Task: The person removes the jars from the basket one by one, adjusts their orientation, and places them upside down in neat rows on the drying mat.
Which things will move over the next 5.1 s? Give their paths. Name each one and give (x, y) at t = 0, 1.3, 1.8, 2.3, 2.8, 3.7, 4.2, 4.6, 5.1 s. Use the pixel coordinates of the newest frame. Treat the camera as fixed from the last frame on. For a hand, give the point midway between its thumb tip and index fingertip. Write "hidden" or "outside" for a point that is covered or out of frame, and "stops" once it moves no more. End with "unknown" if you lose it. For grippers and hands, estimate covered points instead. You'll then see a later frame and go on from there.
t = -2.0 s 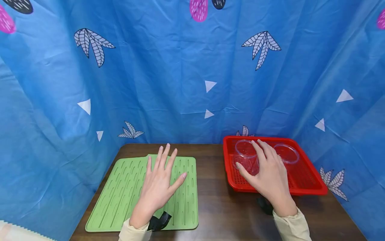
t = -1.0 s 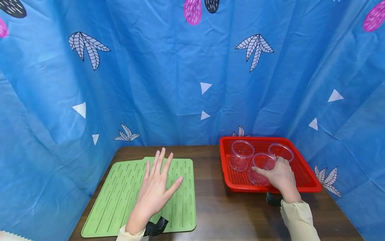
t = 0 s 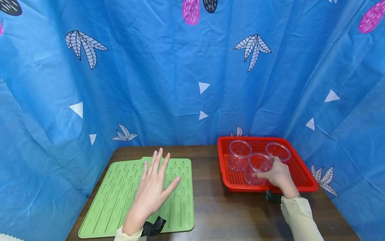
clear plastic jar: (257, 169) (238, 151) (212, 149) (205, 152) (205, 153) (200, 157) (201, 160) (204, 162) (200, 161)
left hand: (173, 166) (176, 162) (188, 154) (195, 154) (193, 156) (186, 159) (185, 160) (187, 161) (181, 160)
right hand: (267, 168) (242, 152) (212, 151) (198, 151) (194, 152) (209, 157) (219, 154) (218, 156) (214, 154)

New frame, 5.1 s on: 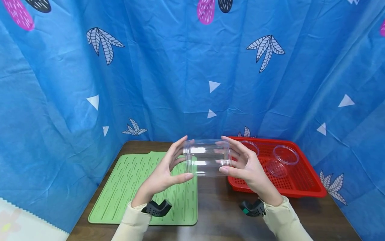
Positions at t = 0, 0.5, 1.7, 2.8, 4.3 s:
clear plastic jar: (208, 158) (190, 155) (143, 150) (127, 157) (126, 158)
left hand: (189, 156) (171, 168) (129, 200) (125, 205) (127, 206)
right hand: (221, 152) (199, 150) (141, 143) (118, 152) (120, 147)

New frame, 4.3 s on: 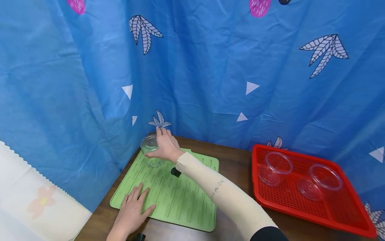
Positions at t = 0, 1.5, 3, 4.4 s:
right hand: (149, 140) (226, 129) (283, 161) (284, 163)

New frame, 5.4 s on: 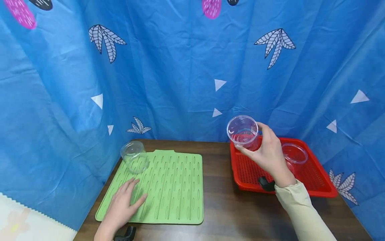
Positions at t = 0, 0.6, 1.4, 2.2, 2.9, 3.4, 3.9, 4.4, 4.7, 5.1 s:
clear plastic jar: (244, 133) (224, 132) (206, 141) (204, 143) (203, 149) (205, 155) (203, 154) (194, 143) (186, 138) (180, 141)
left hand: (141, 188) (169, 147) (201, 139) (197, 143) (189, 147) (193, 151) (188, 148) (178, 152) (174, 162) (158, 178)
right hand: (248, 136) (228, 134) (204, 142) (200, 150) (228, 149) (225, 152) (223, 150) (214, 139) (203, 133) (187, 134)

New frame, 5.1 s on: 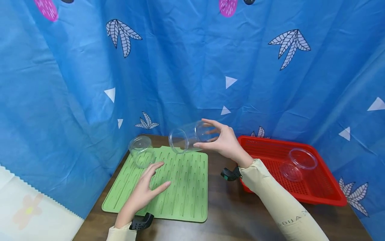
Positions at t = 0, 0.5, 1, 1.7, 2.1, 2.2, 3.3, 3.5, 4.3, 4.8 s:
clear plastic jar: (191, 137) (183, 142) (173, 148) (169, 149) stops
left hand: (166, 173) (144, 188) unknown
right hand: (198, 131) (182, 137) (171, 142) (164, 142) (164, 141) (163, 142) (163, 140) (164, 139) (193, 123) (233, 112)

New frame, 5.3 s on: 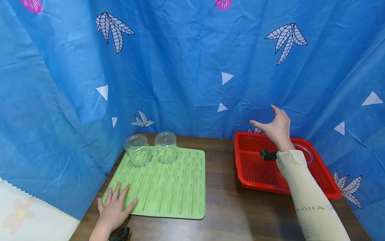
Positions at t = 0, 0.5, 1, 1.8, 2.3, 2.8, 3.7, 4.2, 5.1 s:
clear plastic jar: (301, 156) (301, 156) (301, 156) (295, 159) (292, 155) (287, 143) (239, 135) (222, 134) (217, 135)
right hand: (264, 112) (293, 129) (304, 145) (304, 157) (302, 153) (291, 140) (229, 132) (200, 131) (194, 129)

